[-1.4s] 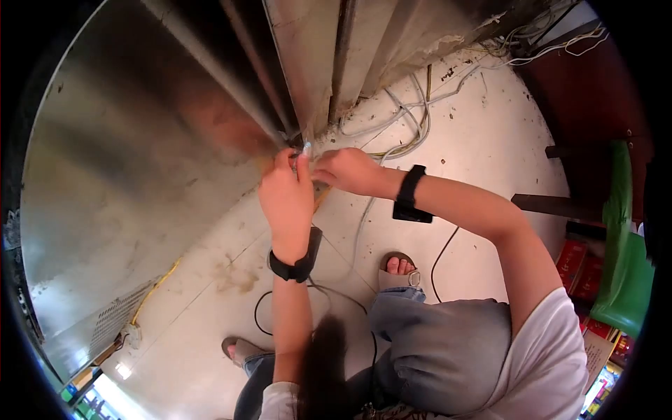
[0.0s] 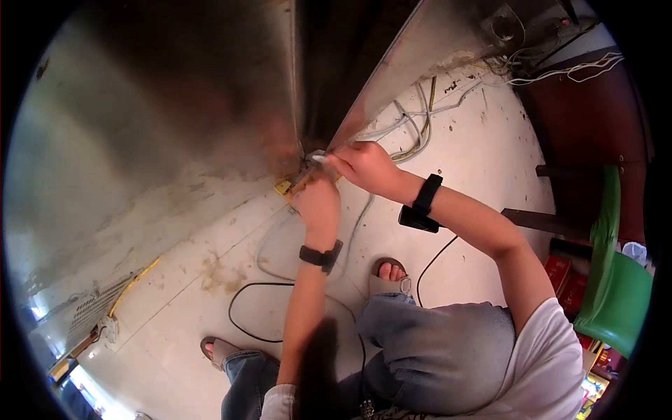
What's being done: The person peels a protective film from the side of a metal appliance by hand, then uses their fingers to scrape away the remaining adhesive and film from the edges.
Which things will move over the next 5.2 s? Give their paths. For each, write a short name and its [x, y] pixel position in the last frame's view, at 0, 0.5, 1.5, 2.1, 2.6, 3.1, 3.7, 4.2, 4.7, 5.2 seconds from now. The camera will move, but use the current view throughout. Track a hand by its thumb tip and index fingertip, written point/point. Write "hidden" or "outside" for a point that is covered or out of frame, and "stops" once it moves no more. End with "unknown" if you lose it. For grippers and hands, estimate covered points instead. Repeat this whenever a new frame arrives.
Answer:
left hand: [323, 177]/[319, 181] [322, 147]/[316, 153] [326, 110]/[341, 77] [318, 161]/[296, 149] [311, 163]/[304, 166] [320, 152]/[298, 148] [321, 145]/[310, 154] [344, 135]/[355, 101] [333, 135]/[346, 102] [312, 150]/[313, 138]
right hand: [330, 162]/[337, 160] [328, 122]/[335, 120] [338, 113]/[341, 116] [345, 131]/[355, 137] [314, 134]/[325, 138] [312, 131]/[321, 141] [347, 95]/[363, 103] [345, 88]/[352, 100] [309, 150]/[324, 149] [331, 106]/[338, 118]

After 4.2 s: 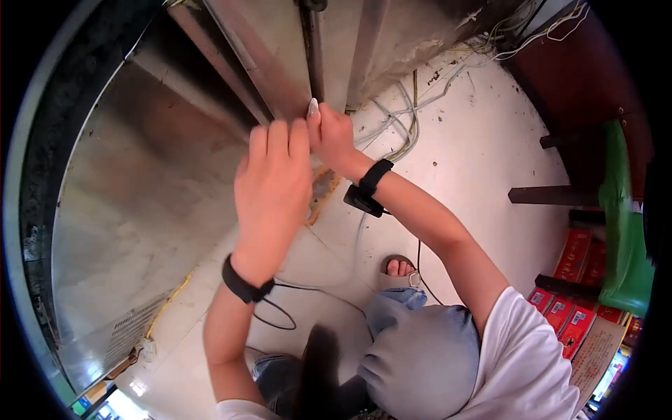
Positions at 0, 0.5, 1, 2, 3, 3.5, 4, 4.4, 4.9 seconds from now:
dirty translucent film strip: hidden hidden [303, 121] [307, 167] [301, 152] stops
left hand: [297, 158]/[298, 128] [289, 159]/[292, 131] [292, 170]/[291, 159] [303, 184]/[300, 180] [265, 263]/[272, 253] [265, 260]/[272, 252] [269, 232]/[267, 223] [284, 189]/[278, 171] [281, 189]/[277, 172]
right hand: [308, 112]/[316, 120] [286, 172]/[298, 168] [301, 129]/[310, 137] [324, 166]/[322, 160] [270, 265]/[271, 272] [270, 243]/[270, 248] [305, 168]/[311, 154] [302, 162]/[309, 163] [310, 161]/[318, 165]

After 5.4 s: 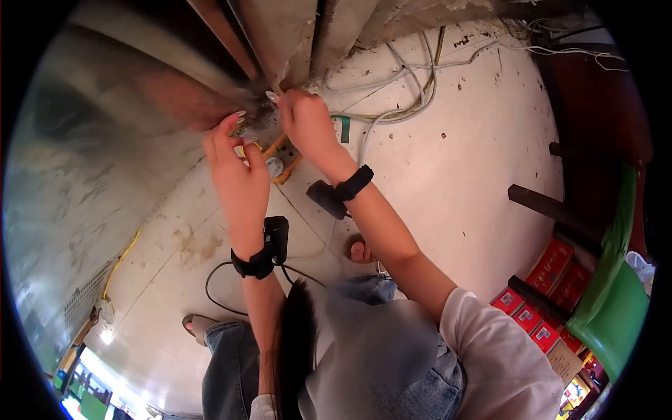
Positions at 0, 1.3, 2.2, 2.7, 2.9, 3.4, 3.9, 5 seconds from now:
dirty translucent film strip: [279, 86] [275, 94] [274, 90] [275, 89] [280, 88] [279, 89] [276, 96] [286, 105]
left hand: [247, 143]/[239, 117] [258, 146]/[238, 121] [252, 147]/[238, 119] [252, 148]/[239, 120] [252, 147]/[238, 120] [255, 142]/[237, 122] [256, 146]/[237, 122] [275, 121]/[236, 124]
right hand: [280, 101]/[288, 106] [280, 110]/[281, 123] [320, 84]/[286, 120] [282, 90]/[261, 108] [280, 94]/[274, 113] [281, 96]/[276, 118] [283, 101]/[284, 121] [296, 119]/[297, 140]

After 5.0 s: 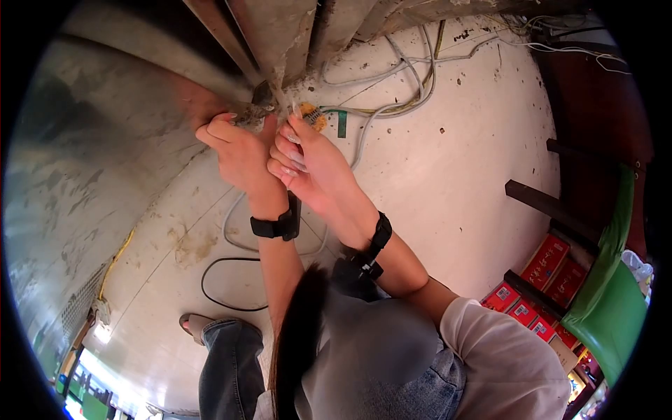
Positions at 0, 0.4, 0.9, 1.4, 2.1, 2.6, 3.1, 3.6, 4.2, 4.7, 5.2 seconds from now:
dirty translucent film strip: [282, 101] [286, 102] [293, 104] [295, 104] [417, 100] [306, 157] [164, 206] stops
left hand: [269, 117]/[229, 120] [266, 121]/[228, 119] [261, 123]/[228, 119] [260, 127]/[227, 121] [285, 126]/[276, 119] [301, 184]/[304, 178] [194, 249]/[198, 254] [228, 187]/[229, 189] [261, 130]/[256, 111] [270, 123]/[261, 98] [297, 93]/[276, 104]
right hand: [293, 115]/[294, 138] [300, 120]/[302, 144] [314, 122]/[315, 147] [323, 123]/[321, 147] [440, 135]/[416, 187] [326, 181]/[338, 210] [301, 141]/[305, 160] [273, 90]/[297, 84] [293, 90]/[303, 90] [302, 88]/[316, 92] [332, 112]/[347, 116]

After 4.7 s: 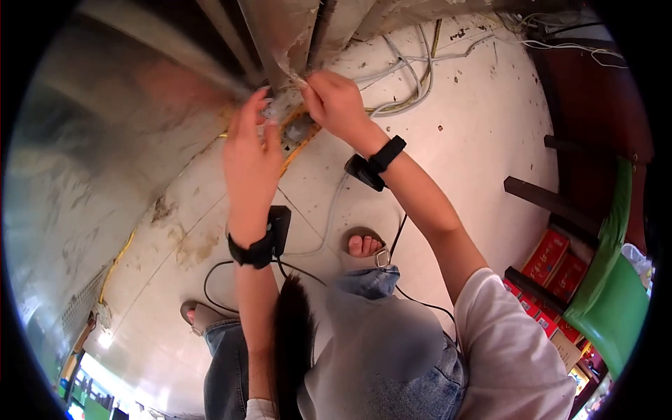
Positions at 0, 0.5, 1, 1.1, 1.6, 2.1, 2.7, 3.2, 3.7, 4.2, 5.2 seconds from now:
ragged translucent film piece: [292, 73] [280, 66] [274, 57] [275, 59] [274, 58] [290, 61] [302, 71] [308, 49] [302, 51] [302, 40] [307, 35]
left hand: [272, 121]/[263, 95] [298, 92]/[277, 103] [297, 81]/[284, 98] [296, 84]/[285, 97] [287, 110]/[280, 108] [300, 82]/[281, 81] [290, 64]/[279, 81] [299, 68]/[291, 80] [293, 81]/[289, 81] [291, 81]/[293, 86] [304, 84]/[307, 90]
right hand: [303, 86]/[317, 90] [333, 109]/[348, 114] [365, 100]/[365, 115] [354, 99]/[359, 106] [278, 84]/[311, 72] [294, 75]/[307, 77] [311, 88]/[320, 78] [324, 55]/[327, 49] [278, 64]/[308, 55] [293, 57]/[305, 57] [309, 58]/[321, 60]

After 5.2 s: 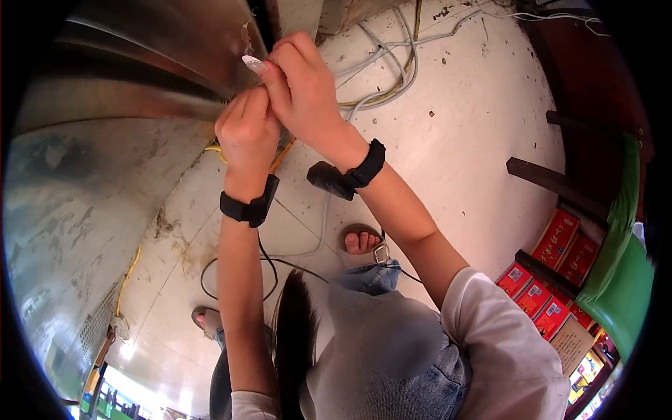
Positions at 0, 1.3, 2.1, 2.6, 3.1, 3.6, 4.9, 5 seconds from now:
ragged translucent film piece: [250, 48] [252, 47] [249, 44] [250, 42] [256, 49] [247, 32] [264, 59] [251, 33]
left hand: [266, 94]/[268, 100] [271, 92]/[270, 98] [282, 90]/[278, 95] [285, 95]/[279, 96] [288, 89]/[287, 86] [283, 91]/[282, 95] [289, 95]/[285, 95] [289, 95]/[284, 96]

